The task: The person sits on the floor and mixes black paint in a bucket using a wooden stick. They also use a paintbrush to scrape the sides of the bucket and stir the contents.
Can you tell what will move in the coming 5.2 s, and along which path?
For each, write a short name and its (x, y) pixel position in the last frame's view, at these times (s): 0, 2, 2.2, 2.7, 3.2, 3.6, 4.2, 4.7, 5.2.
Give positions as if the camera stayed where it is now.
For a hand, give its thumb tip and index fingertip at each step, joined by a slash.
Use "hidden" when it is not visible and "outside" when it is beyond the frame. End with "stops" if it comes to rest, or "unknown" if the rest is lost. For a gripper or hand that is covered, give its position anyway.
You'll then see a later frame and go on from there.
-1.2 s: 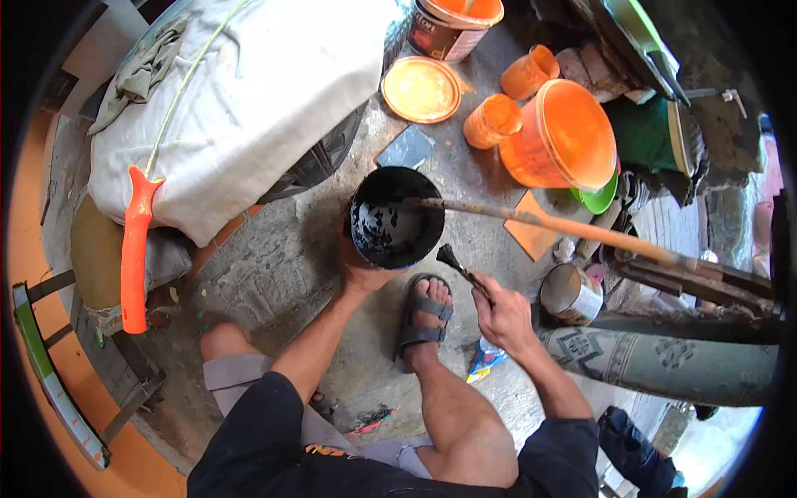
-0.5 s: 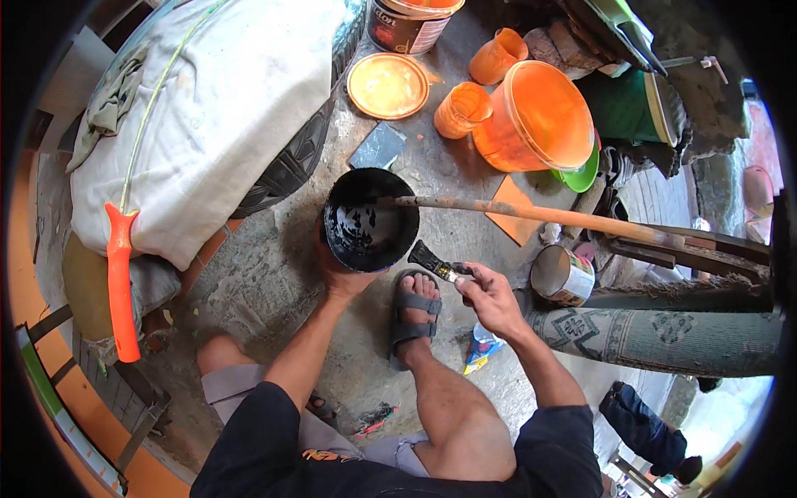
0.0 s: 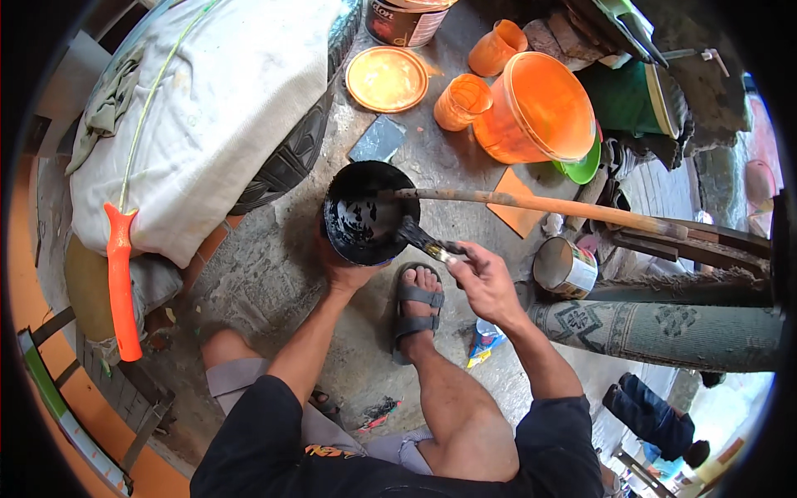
long wooden stick: (538, 203) (534, 197) (529, 192) (531, 177) (533, 180) (526, 178) (522, 176) (535, 178) (530, 181)
black paintbrush: (437, 250) (465, 253) (443, 244) (432, 246) (459, 265) (460, 258) (462, 254) (452, 251) (464, 255)
right hand: (452, 264)/(450, 252) (475, 273)/(462, 254) (455, 263)/(440, 248) (451, 270)/(437, 251) (466, 281)/(466, 257) (476, 262)/(460, 270) (471, 264)/(472, 260) (467, 253)/(467, 268) (475, 260)/(476, 268)

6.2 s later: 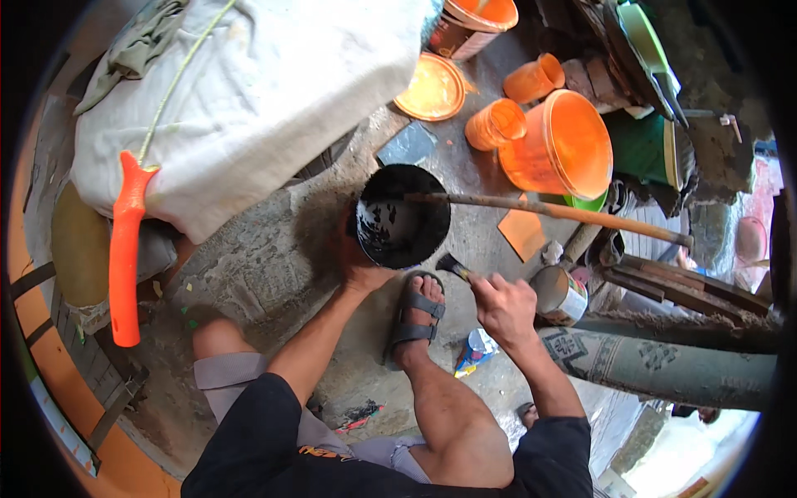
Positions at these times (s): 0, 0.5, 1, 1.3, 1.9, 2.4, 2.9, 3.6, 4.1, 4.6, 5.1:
blue bucket of black paint: (402, 217) (396, 214) (394, 203) (398, 212) (400, 208) (388, 217) (384, 243) (391, 237) (391, 239) (404, 246) (410, 252)
long wooden stick: (554, 209) (545, 204) (543, 181) (545, 196) (551, 189) (544, 206) (536, 243) (515, 316) (508, 322) (514, 325) (538, 345)
black paintbrush: (464, 274) (489, 265) (444, 269) (454, 290) (451, 264) (490, 278) (504, 223) (477, 269) (480, 271) (486, 277) (522, 295)
left hand: (408, 254)/(361, 203) (407, 254)/(350, 202) (408, 254)/(353, 198) (412, 253)/(348, 198) (413, 253)/(352, 200) (405, 258)/(344, 206) (384, 289)/(334, 218) (396, 284)/(342, 217) (397, 285)/(341, 220) (400, 288)/(353, 220) (402, 287)/(361, 222)
right hand: (476, 286)/(473, 270) (493, 282)/(497, 268) (450, 290)/(453, 268) (457, 304)/(461, 284) (462, 283)/(461, 271) (482, 285)/(479, 280) (470, 224)/(470, 221) (450, 270)/(454, 276) (454, 268)/(456, 274) (463, 269)/(459, 281) (496, 290)/(496, 297)

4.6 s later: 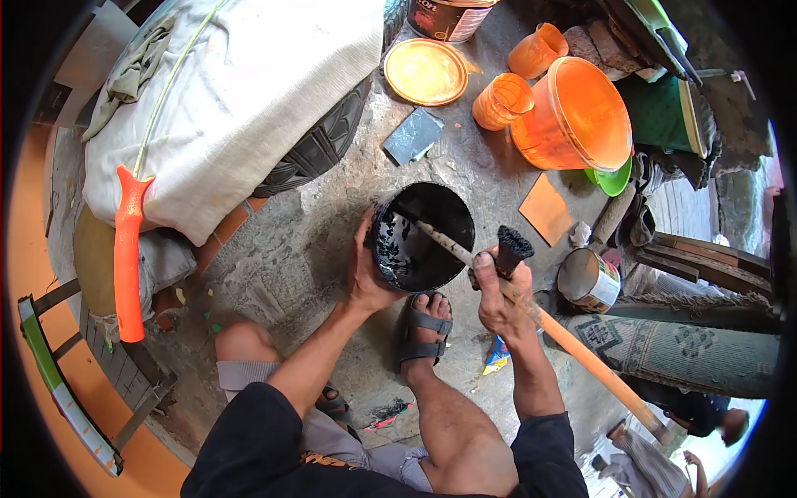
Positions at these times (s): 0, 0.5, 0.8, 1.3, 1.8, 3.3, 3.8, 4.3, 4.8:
blue bucket of black paint: (422, 237) (428, 242) (428, 245) (428, 246) (430, 250) stops
long wooden stick: (539, 315) (566, 337) (539, 332) (561, 335) (568, 348) (577, 337) (581, 334) (578, 334) (577, 346)
black paintbrush: (506, 263) (547, 282) (515, 281) (540, 279) (522, 289) (560, 283) (561, 284) (564, 290) (566, 293)
left hand: (422, 281)/(366, 213) (424, 279)/(374, 214) (424, 281)/(376, 216) (422, 281)/(376, 219) (426, 284)/(381, 224) (426, 286)/(379, 223) (429, 285)/(386, 226) stops
right hand: (479, 255)/(479, 269) (518, 277)/(519, 285) (490, 274)/(491, 285) (510, 275)/(511, 287) (500, 293)/(502, 302) (527, 285)/(528, 288) (531, 291)/(528, 298) (531, 296)/(528, 299) (530, 292)/(531, 292)

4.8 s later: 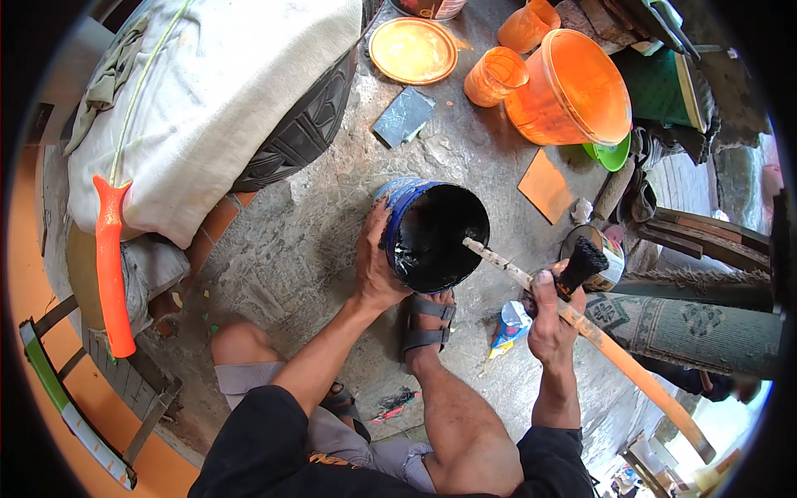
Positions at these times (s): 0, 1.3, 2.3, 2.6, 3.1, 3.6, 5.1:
black paintbrush: (574, 274) (561, 274) (547, 273) (553, 268) (532, 271) (551, 269) (550, 268)
right hand: (536, 274)/(537, 273) (529, 280)/(528, 283) (525, 272)/(527, 277) (525, 271)/(525, 277) (508, 276)/(510, 287) (522, 271)/(519, 284) (516, 272)/(518, 274)

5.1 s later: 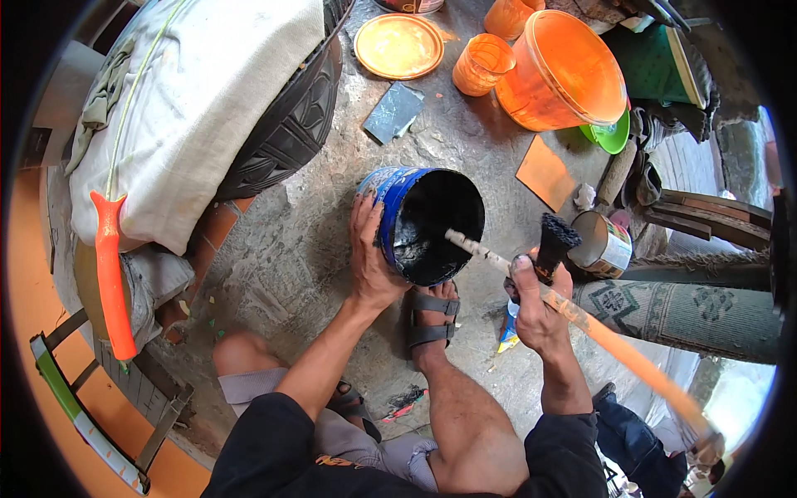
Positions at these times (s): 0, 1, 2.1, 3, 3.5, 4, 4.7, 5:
blue bucket of black paint: (426, 225) (427, 224) (428, 223) (429, 225) (426, 224) (413, 223) (412, 225) (402, 221)
long wooden stick: (580, 319) (592, 311) (581, 328) (592, 301) (574, 299) (552, 298) (537, 268) (536, 266)
black paintbrush: (548, 255) (558, 251) (540, 255) (573, 249) (557, 249) (524, 245) (529, 234) (515, 227)
left hand: (428, 259)/(377, 205) (429, 258)/(377, 205) (427, 257)/(378, 204) (429, 261)/(377, 206) (423, 258)/(374, 204) (415, 260)/(363, 209) (420, 264)/(363, 213) (413, 261)/(350, 212)
right hand: (512, 261)/(515, 264) (528, 257)/(527, 265) (511, 258)/(515, 258) (540, 257)/(535, 264) (525, 252)/(519, 258) (490, 247)/(490, 257) (505, 240)/(500, 236) (479, 247)/(489, 229)

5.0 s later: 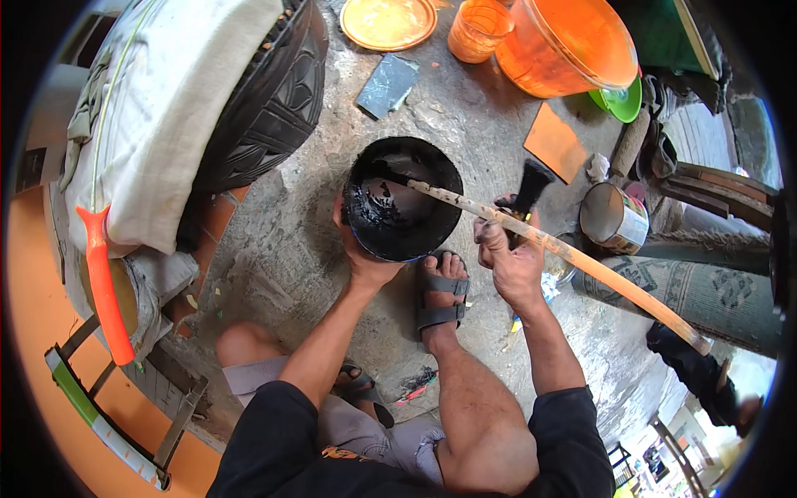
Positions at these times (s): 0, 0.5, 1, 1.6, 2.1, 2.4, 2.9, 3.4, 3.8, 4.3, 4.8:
blue bucket of black paint: (402, 199) (403, 198) (404, 197) (402, 197) (404, 196) (403, 195) (405, 196) (409, 196) (410, 193) (359, 177) (365, 164)
long wooden stick: (548, 243) (552, 234) (556, 225) (556, 226) (560, 230) (558, 228) (553, 221) (552, 218) (547, 208) (550, 146) (538, 139)
black paintbrush: (523, 202) (521, 199) (493, 265) (398, 193) (382, 193) (382, 180) (392, 188) (424, 199) (407, 213) (393, 216) (425, 214)
right hand: (484, 224)/(496, 204) (485, 221)/(495, 209) (498, 289)/(496, 265) (420, 226)/(421, 217) (398, 214)/(400, 208) (405, 199)/(406, 193) (420, 206)/(427, 203) (453, 224)/(462, 202) (429, 233)/(432, 214) (418, 246)/(425, 220) (450, 241)/(454, 229)

